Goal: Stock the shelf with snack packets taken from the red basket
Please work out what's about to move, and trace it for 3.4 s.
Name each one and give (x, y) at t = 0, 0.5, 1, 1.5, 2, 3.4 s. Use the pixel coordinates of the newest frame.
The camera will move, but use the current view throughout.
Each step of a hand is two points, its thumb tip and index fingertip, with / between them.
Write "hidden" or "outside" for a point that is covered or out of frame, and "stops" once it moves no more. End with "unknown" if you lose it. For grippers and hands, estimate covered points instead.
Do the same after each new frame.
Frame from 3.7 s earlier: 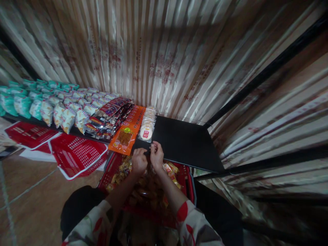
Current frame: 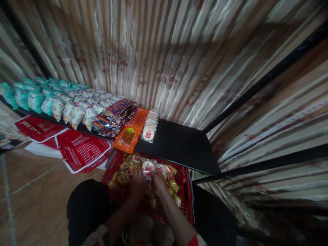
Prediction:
round white rice cracker packet with red label: (149, 169) (147, 166) (148, 154) (148, 144) (148, 140) (148, 138)
left hand: (142, 175)/(144, 170) (140, 167)/(140, 160) (141, 156)/(142, 151) (143, 148)/(142, 141) (144, 147)/(146, 141) (144, 146)/(147, 139)
right hand: (150, 170)/(150, 168) (149, 169)/(148, 168) (151, 158)/(151, 157) (152, 147)/(151, 147) (152, 143)/(151, 143) (152, 140)/(153, 136)

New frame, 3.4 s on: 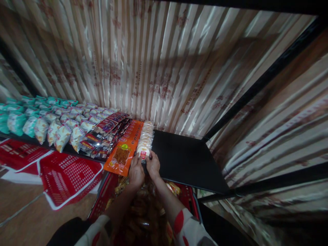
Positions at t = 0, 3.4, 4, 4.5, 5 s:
round white rice cracker packet with red label: hidden hidden (142, 188) (145, 186) (150, 193)
left hand: (140, 165)/(142, 156) (136, 185)/(136, 181) (138, 187)/(141, 185) (140, 188)/(143, 187) (144, 198)/(146, 198)

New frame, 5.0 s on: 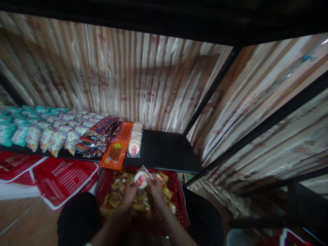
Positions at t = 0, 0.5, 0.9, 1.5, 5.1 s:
round white rice cracker packet with red label: (141, 179) (149, 163) (153, 157) (152, 153) (146, 128)
left hand: (138, 184)/(139, 184) (148, 168)/(147, 169) (152, 162)/(151, 163) (148, 159)/(145, 154) (157, 151)/(153, 148)
right hand: (147, 178)/(149, 176) (152, 163)/(153, 162) (155, 159)/(156, 157) (154, 154)/(155, 152) (151, 153)/(148, 151)

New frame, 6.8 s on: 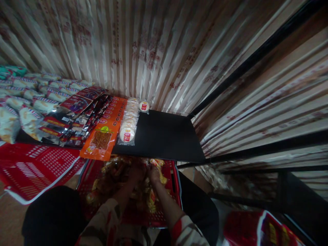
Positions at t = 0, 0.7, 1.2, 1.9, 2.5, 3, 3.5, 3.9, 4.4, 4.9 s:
round white rice cracker packet with red label: (148, 165) (140, 164) (136, 168) (139, 174) (142, 171) (144, 167) (149, 157) (153, 146) (152, 131) (150, 122)
right hand: (149, 167)/(147, 166) (145, 162)/(143, 163) (142, 163)/(140, 162) (145, 168)/(144, 167) (151, 170)/(148, 167) (152, 170)/(152, 162) (154, 161)/(154, 156) (156, 149)/(156, 149) (155, 135)/(155, 136) (153, 126)/(153, 127)

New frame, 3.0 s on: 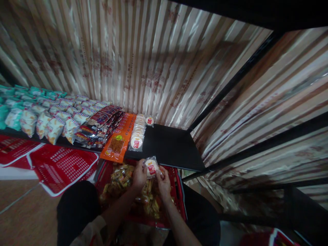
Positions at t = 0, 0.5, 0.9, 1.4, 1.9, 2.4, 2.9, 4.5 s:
round white rice cracker packet with red label: (151, 167) (155, 159) (158, 151) (157, 140) (155, 133) (154, 129) (153, 124) (153, 122)
left hand: (145, 167)/(145, 160) (150, 156)/(149, 148) (153, 149)/(152, 144) (154, 145)/(155, 141) (154, 140)/(154, 136) (153, 137)/(152, 132) (153, 130)/(152, 127) (158, 143)/(159, 142)
right hand: (157, 171)/(158, 167) (159, 164)/(159, 161) (161, 154)/(161, 155) (159, 143)/(159, 145) (157, 136)/(157, 138) (156, 132)/(155, 133) (155, 129)/(155, 128) (159, 145)/(158, 142)

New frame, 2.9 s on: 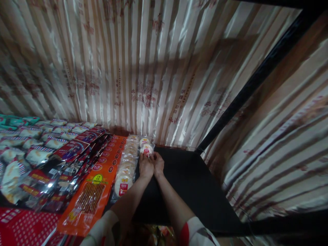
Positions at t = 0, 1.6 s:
left hand: (148, 159)/(146, 153) (153, 187)/(156, 183)
right hand: (151, 155)/(151, 154) (156, 187)/(155, 180)

